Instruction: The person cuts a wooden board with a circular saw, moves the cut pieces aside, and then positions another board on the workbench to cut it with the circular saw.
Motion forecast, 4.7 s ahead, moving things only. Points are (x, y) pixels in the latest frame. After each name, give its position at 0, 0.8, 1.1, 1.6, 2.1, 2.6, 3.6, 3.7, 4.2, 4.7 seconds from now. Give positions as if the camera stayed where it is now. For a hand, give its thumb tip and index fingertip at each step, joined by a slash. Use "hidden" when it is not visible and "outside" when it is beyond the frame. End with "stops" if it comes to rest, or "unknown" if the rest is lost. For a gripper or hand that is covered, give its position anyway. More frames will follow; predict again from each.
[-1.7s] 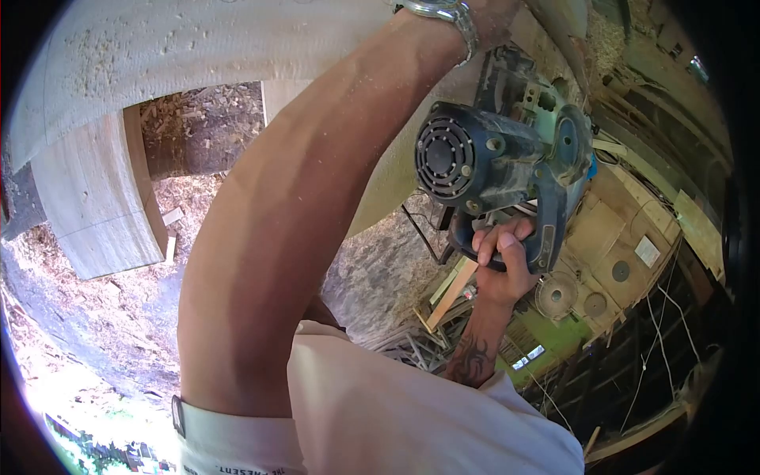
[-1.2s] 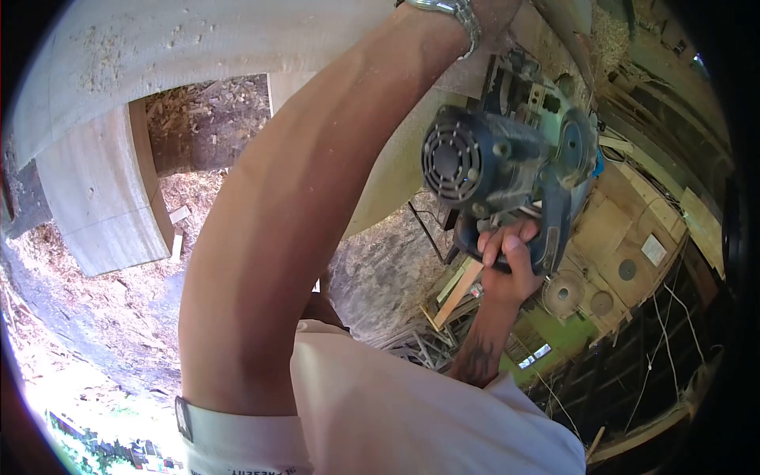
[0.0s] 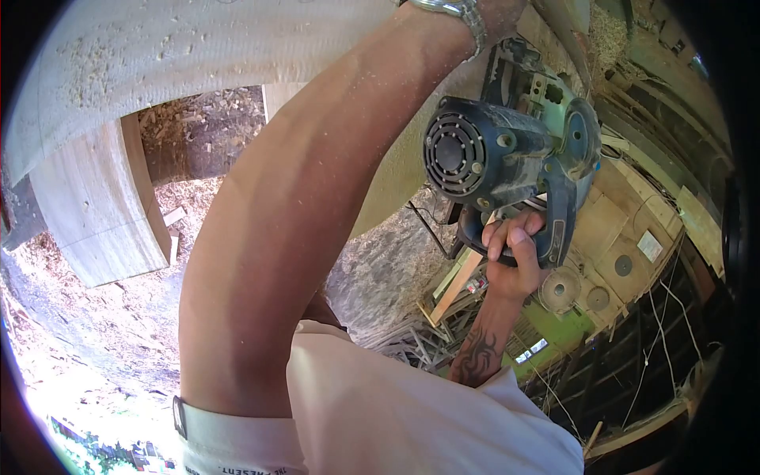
dark blue circular saw: (513, 154) (519, 137) (523, 126) (524, 113) (526, 112) (527, 106) (536, 63) (536, 58) (538, 37) (541, 2)
right hand: (518, 233)/(533, 222) (522, 223)/(539, 212) (526, 215)/(541, 205) (528, 204)/(546, 194) (526, 203)/(543, 193) (530, 201)/(546, 189) (551, 164)/(563, 146) (552, 159)/(564, 140) (559, 138)/(568, 121) (563, 102)/(569, 82)

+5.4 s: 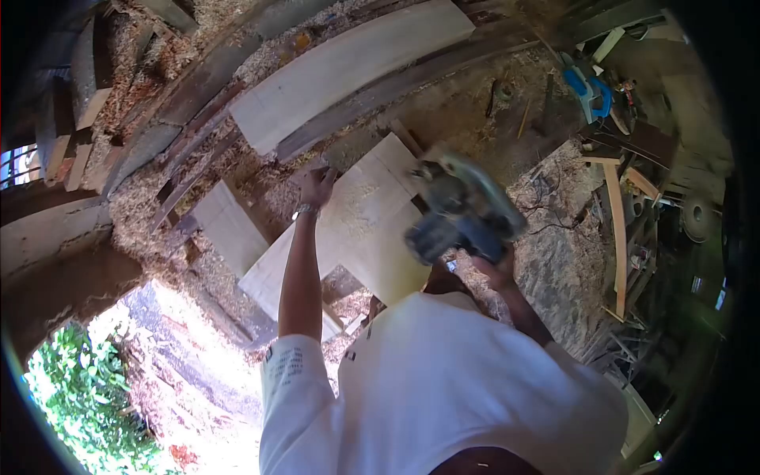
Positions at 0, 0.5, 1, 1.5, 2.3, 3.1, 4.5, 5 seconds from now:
dark blue circular saw: (465, 210) (580, 184) (579, 90) (525, 88) (536, 92) stops
wide pale board with a knot: (332, 223) (347, 239) (343, 241) (343, 241) (343, 241) (257, 295) (228, 288) (228, 288)
long pale board with pencil lines: (350, 69) (350, 69) (350, 69) (350, 69) (350, 69) (350, 69) (350, 69) (363, 58)
left hand: (335, 167)/(335, 171) (414, 173)/(396, 162) (432, 272)/(409, 261) (449, 346)/(437, 347) (289, 326)/(276, 323) (269, 369)/(275, 359) (251, 243)/(229, 241) (255, 116)/(257, 130)
right hand: (475, 253)/(480, 241) (585, 205)/(590, 184) (569, 113)/(557, 96) (535, 114)/(531, 95) (511, 127)/(524, 119) (197, 228)/(212, 212) (457, 47)/(462, 51) (456, 14)/(466, 16)

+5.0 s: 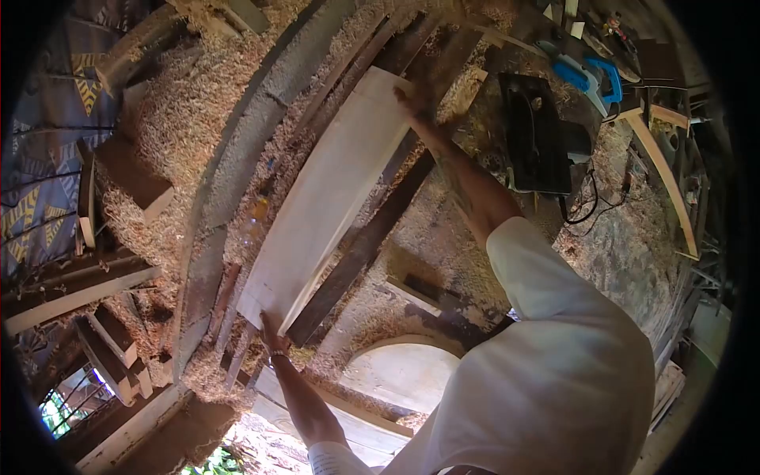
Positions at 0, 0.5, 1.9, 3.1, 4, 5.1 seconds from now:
long pale board with pencil lines: (327, 196) (306, 243) (376, 408) (387, 389) stops
long tapered wood offcut: (366, 241) (366, 241) (340, 254) (547, 437) (661, 279) (625, 57)
left hand: (260, 315)/(270, 315) (236, 383)/(241, 379) (327, 435)/(315, 437) (360, 445)/(342, 444) (566, 302)/(561, 298) (641, 312)/(640, 309)
right hand: (391, 89)/(405, 80) (377, 124)/(386, 113) (322, 317)/(304, 301) unknown

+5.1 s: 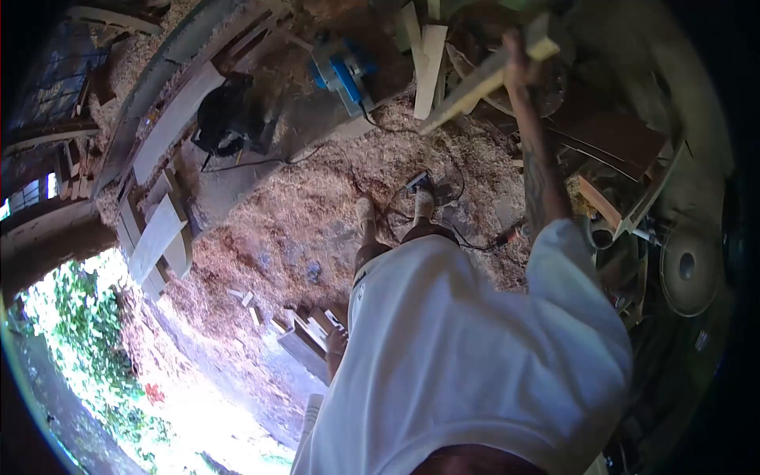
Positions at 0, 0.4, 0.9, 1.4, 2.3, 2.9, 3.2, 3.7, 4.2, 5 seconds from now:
long tapered wood offcut: (493, 74) (430, 57) (426, 84) (426, 84) (426, 84) hidden hidden hidden hidden hidden
small wood block: (163, 184) (163, 184) (163, 184) (163, 184) (163, 184) (163, 184) (163, 184) (163, 184) (163, 176) (194, 152)
left hand: (336, 326)/(340, 324) (367, 324)/(371, 323) (337, 319)/(342, 319) (249, 353)/(251, 348) (213, 345)/(217, 342) (190, 302)/(194, 299) (167, 292)/(171, 289) (148, 262)/(155, 258) (148, 252)/(153, 247) (153, 250)/(163, 248)
right hand: (507, 36)/(512, 34) (415, 16)/(419, 11) (355, 195)/(363, 204) (183, 439)/(157, 441) (100, 346)/(92, 345) (88, 353)/(81, 348) (109, 295)/(111, 293) (171, 221)/(178, 220) (163, 189)/(168, 178) (188, 161)/(195, 148)

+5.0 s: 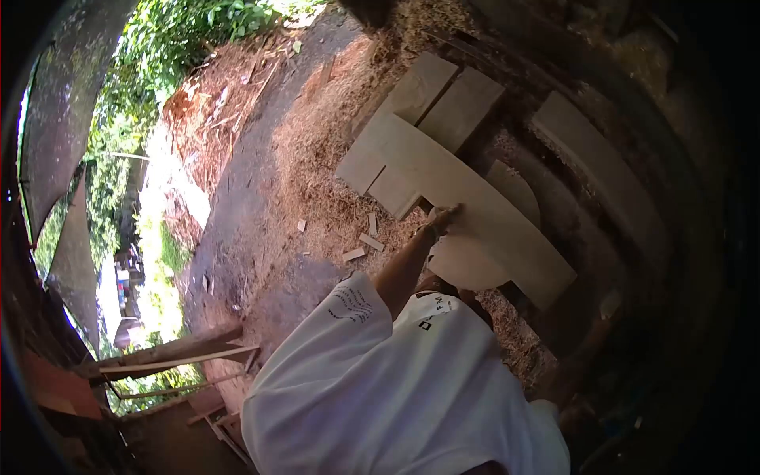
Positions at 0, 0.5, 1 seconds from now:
long pale board with pencil lines: (457, 196) (472, 212) (472, 212)
left hand: (460, 203)/(460, 212) (439, 226)/(441, 221) (424, 253)/(421, 255)
right hand: (602, 294)/(610, 294) (476, 180)/(487, 173) (593, 354)/(596, 357)

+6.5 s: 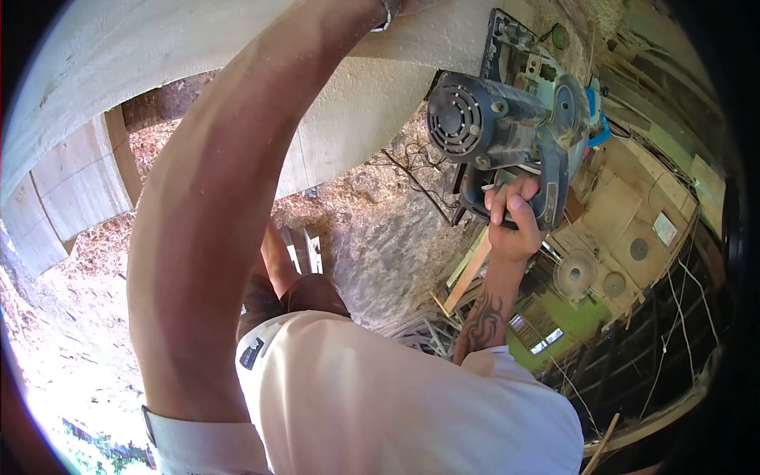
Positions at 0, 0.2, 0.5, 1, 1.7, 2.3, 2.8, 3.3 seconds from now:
dark blue circular saw: hidden (513, 120) (517, 114) (520, 101) (524, 79) (526, 67) (529, 57) (532, 45)

